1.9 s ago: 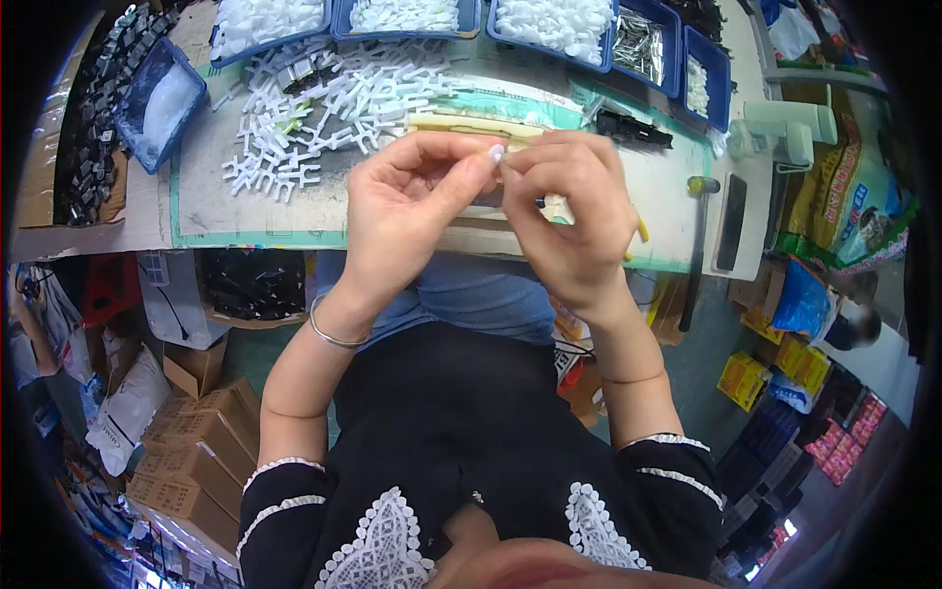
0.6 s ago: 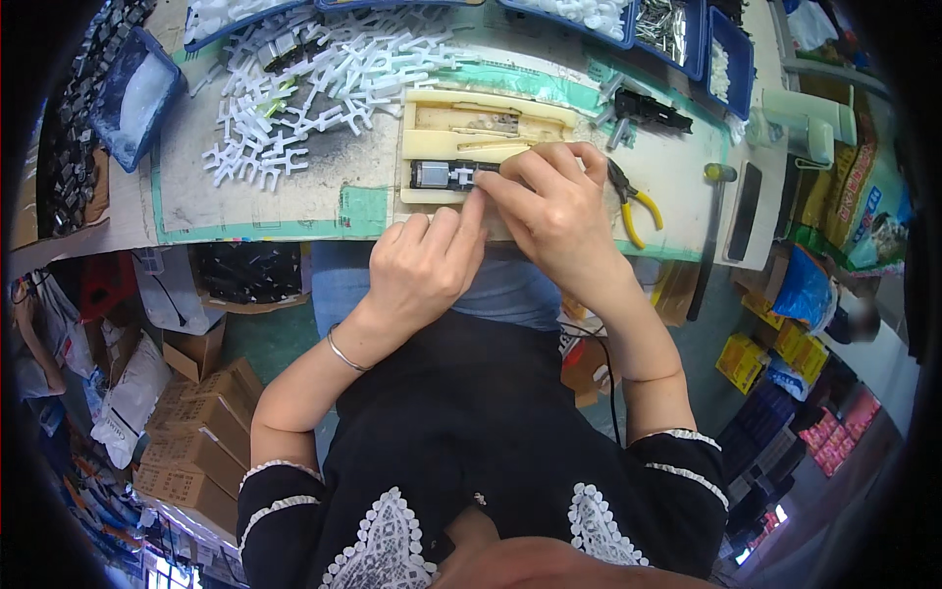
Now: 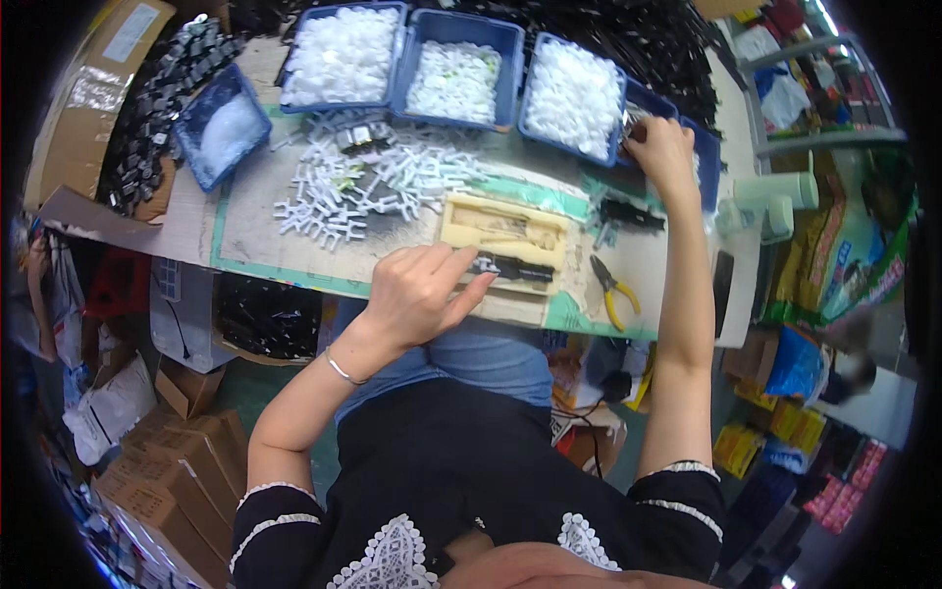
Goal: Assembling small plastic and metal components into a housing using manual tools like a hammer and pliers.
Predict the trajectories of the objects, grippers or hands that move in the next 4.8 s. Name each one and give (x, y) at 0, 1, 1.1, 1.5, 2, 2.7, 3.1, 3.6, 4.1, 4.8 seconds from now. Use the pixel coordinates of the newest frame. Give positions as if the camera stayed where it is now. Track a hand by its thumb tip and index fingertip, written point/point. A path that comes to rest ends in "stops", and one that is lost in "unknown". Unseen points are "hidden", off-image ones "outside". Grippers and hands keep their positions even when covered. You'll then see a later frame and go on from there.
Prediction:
small white plastic piece: hidden (458, 158) (493, 212) (487, 234) (465, 264) (486, 258) (496, 265) stops
thin metal pin: hidden (566, 170) (509, 210) (502, 237) (472, 265) hidden hidden hidden hidden hidden
left hand: (473, 272)/(465, 252) (435, 146)/(448, 146) (462, 196)/(488, 193) (463, 231)/(495, 229) (460, 249)/(471, 253) (463, 289)/(468, 262) (467, 294)/(480, 271) stops
right hand: (635, 138)/(637, 133) (589, 182)/(608, 183) (528, 218)/(558, 222) (508, 249)/(544, 262) (483, 268)/(486, 259) (517, 270)/(522, 264) (515, 277)/(521, 267) (521, 280)/(523, 271) (515, 273)/(520, 267) (524, 279)/(523, 273)

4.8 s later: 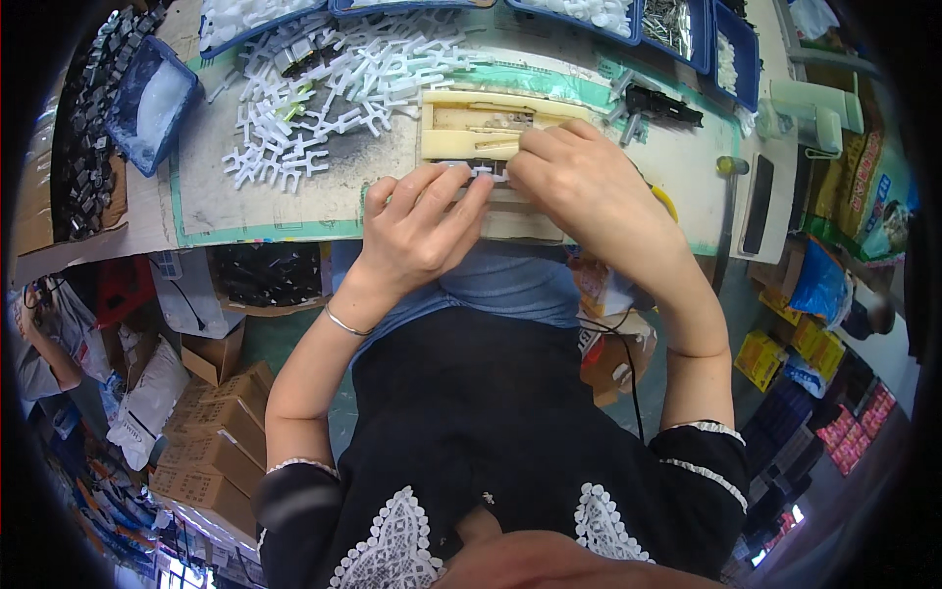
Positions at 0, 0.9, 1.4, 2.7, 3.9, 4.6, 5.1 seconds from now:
black plastic housing half: (661, 106) (661, 106) (672, 120) (541, 76) stops
white forked plastic plunger: hidden hidden hidden hidden (122, 179) (136, 112) (312, 114)
gray plastic tube: hidden hidden hidden (612, 117) (499, 107) (521, 96) (409, 104)
left hand: (471, 208)/(481, 182) (465, 242)/(481, 213) (443, 188)/(467, 161) (344, 127)/(346, 113) (133, 165)/(126, 159) (134, 119)/(135, 109) (267, 123)/(281, 97)
right hand: (538, 189)/(537, 182) (593, 159)/(591, 141) (667, 136)/(667, 110) (615, 126)/(611, 102) (510, 128)/(511, 103) (530, 120)/(536, 91) (433, 140)/(432, 84)

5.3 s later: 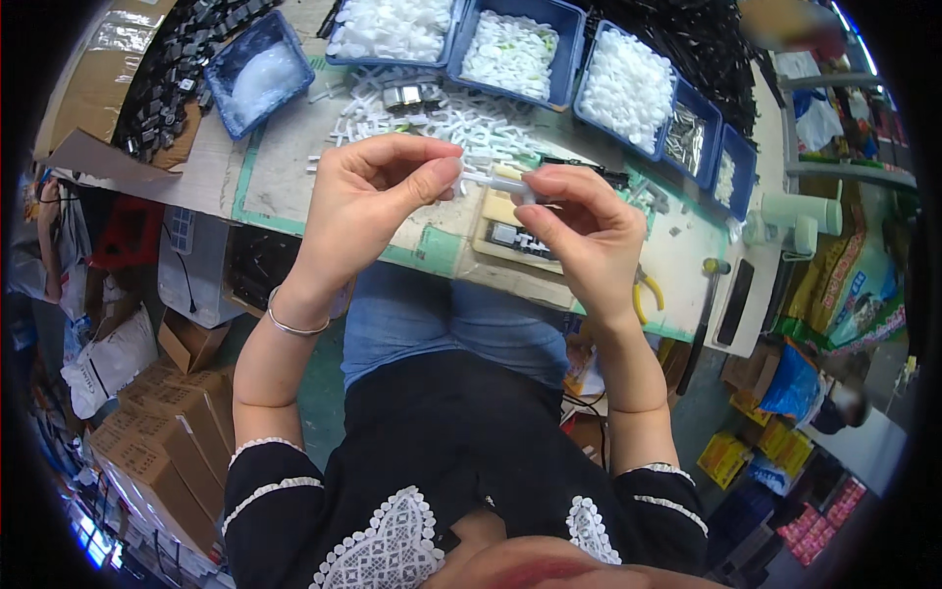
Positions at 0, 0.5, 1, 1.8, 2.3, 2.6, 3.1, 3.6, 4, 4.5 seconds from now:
white forked plastic plunger: (480, 177) (504, 245) (547, 274) (552, 249) (552, 243) (521, 235) (539, 230) (575, 225) (574, 218) (616, 233)
gray plastic tube: (518, 188) (527, 251) (555, 276) (561, 232) (563, 221) (531, 212) (547, 210) (579, 207) (579, 199) (624, 211)
left hand: (450, 170)/(457, 152) (485, 250)/(497, 228) (545, 284)/(563, 255) (558, 235)/(567, 226) (560, 226)/(569, 215) (527, 214)/(540, 202) (546, 208)/(554, 201) (580, 204)/(583, 200) (579, 198)/(582, 195) (635, 216)/(628, 194)
right hand: (522, 212)/(528, 181) (549, 270)/(551, 245) (611, 286)/(637, 253) (652, 218)/(655, 196) (659, 221)/(662, 210) (735, 188)/(737, 183) (731, 181)/(729, 173) (704, 182)/(707, 179) (712, 178)/(714, 176) (719, 214)/(716, 209)

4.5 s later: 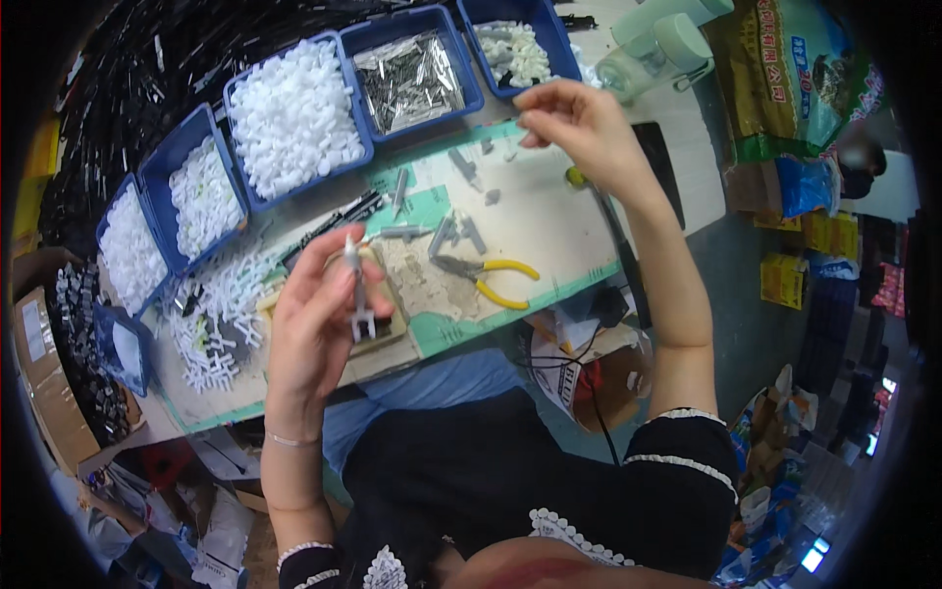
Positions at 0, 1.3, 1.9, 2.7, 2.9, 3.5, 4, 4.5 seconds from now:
white forked plastic plunger: (359, 297) (365, 298) (331, 329) (297, 320) (282, 324) (289, 345) (269, 333) (266, 313)
gray plastic tube: (353, 265) (366, 302) (327, 332) (296, 323) (283, 327) (289, 348) (271, 335) (266, 313)
small gray plastic cap: (521, 118) (431, 268) (365, 288) (337, 305) (326, 298) (321, 295) stops
left hand: (354, 271)/(361, 230) (419, 272)/(403, 241) (355, 296)/(337, 270) (338, 310)/(334, 281) (324, 309)/(323, 285) (315, 306)/(306, 292) (300, 304)/(301, 293) (303, 300)/(307, 289)
right hand: (528, 117)/(525, 112) (445, 246)/(430, 240) (371, 269)/(362, 272) (363, 323)/(349, 314) (345, 305)/(334, 294) (325, 307)/(316, 285) stops

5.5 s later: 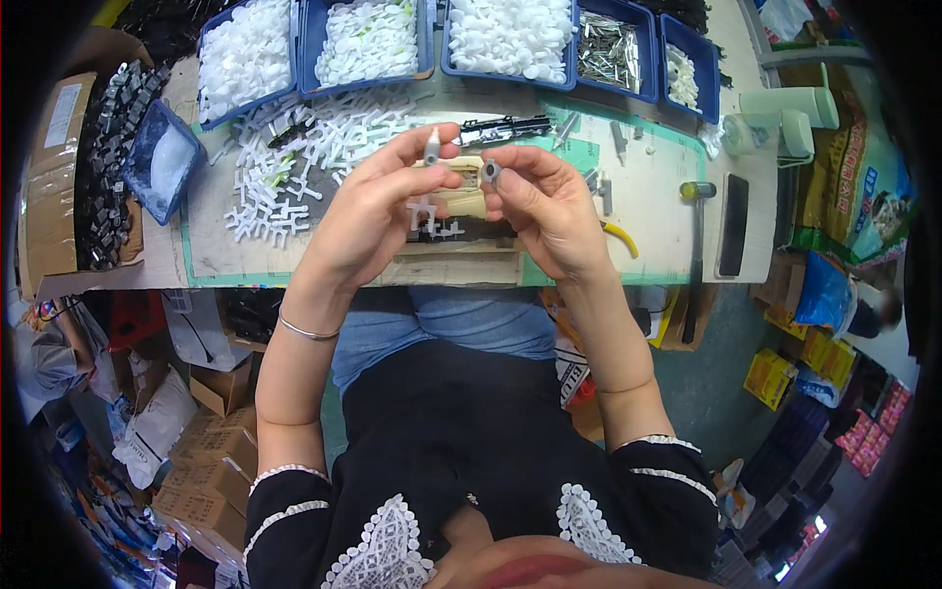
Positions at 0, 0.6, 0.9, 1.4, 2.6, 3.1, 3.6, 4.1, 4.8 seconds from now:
white forked plastic plunger: (427, 180) (454, 172) (458, 169) (460, 174) (459, 232) stops
gray plastic tube: (431, 150) (462, 158) (465, 159) (469, 165) (483, 232) stops
small gray plastic cap: (490, 171) (473, 176) (472, 178) (474, 178) hidden hidden hidden hidden hidden
left hand: (447, 159)/(453, 134) (449, 183)/(450, 159) (448, 185)/(454, 162) (445, 179)/(450, 163) (438, 260)/(445, 238) (438, 246)/(442, 217) (193, 50)/(190, 39) (197, 26)/(190, 22) (353, 169)/(355, 134)
right hand: (508, 174)/(486, 154) (485, 191)/(483, 168) (480, 191)/(487, 166) (478, 191)/(496, 136) (505, 258)/(505, 233) (515, 247)/(517, 220) (562, 197)/(561, 181) (569, 179)/(567, 170) (419, 139)/(417, 86)

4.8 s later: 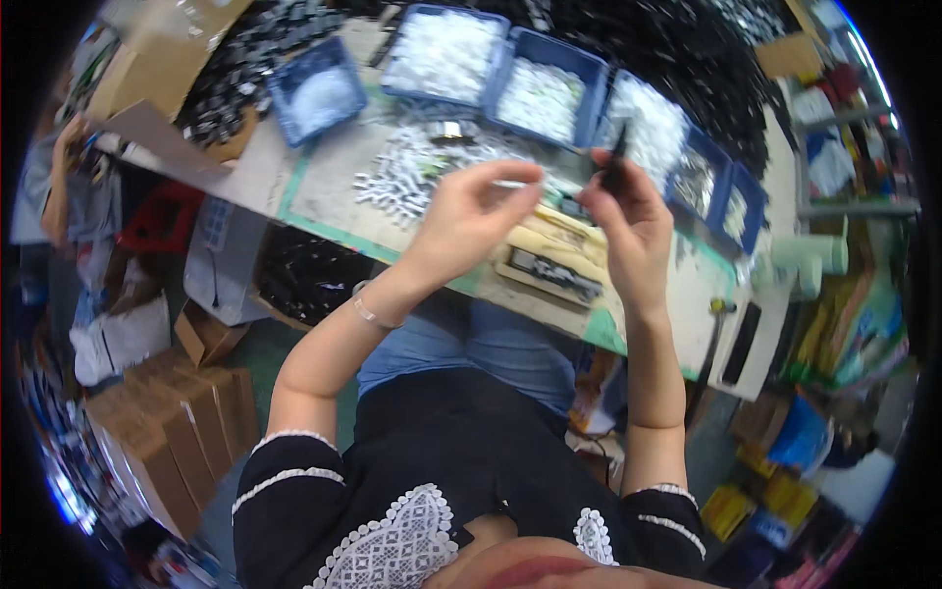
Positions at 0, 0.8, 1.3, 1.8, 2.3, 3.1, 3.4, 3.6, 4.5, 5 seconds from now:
small yellow-faced hammer: (711, 346) (720, 316) (730, 323) (628, 307) (630, 310) (580, 288) (575, 301) (576, 284) (726, 336) (726, 336)
yellow-handled pliers: (656, 319) (656, 319) (656, 319) (656, 319) (656, 319) (656, 319) (656, 319) (656, 319) (653, 322) (629, 342)
black plastic housing half: (555, 275) hidden hidden hidden hidden hidden hidden hidden (565, 276) (560, 302)
black plastic housing cover: (614, 159) (566, 279) (570, 280) (572, 281) (573, 280) (537, 264) (549, 261) (553, 262) (577, 273) (570, 298)
left hand: (536, 196)/(541, 171) (537, 288)/(553, 272) (544, 289)/(559, 272) (538, 285)/(559, 270) (546, 285)/(562, 268) (528, 326)/(523, 329) (524, 332)/(534, 323) (525, 329)/(537, 321) (571, 288)/(578, 265) (581, 306)/(585, 281)
right hand: (589, 198)/(596, 162) (709, 316)/(727, 305) (724, 320)/(733, 306) (621, 309)/(631, 278) (629, 309)/(631, 297) (573, 281)/(576, 256) (532, 286)/(534, 259) (530, 257)/(534, 238) (628, 345)/(645, 344) (594, 361)/(598, 367)

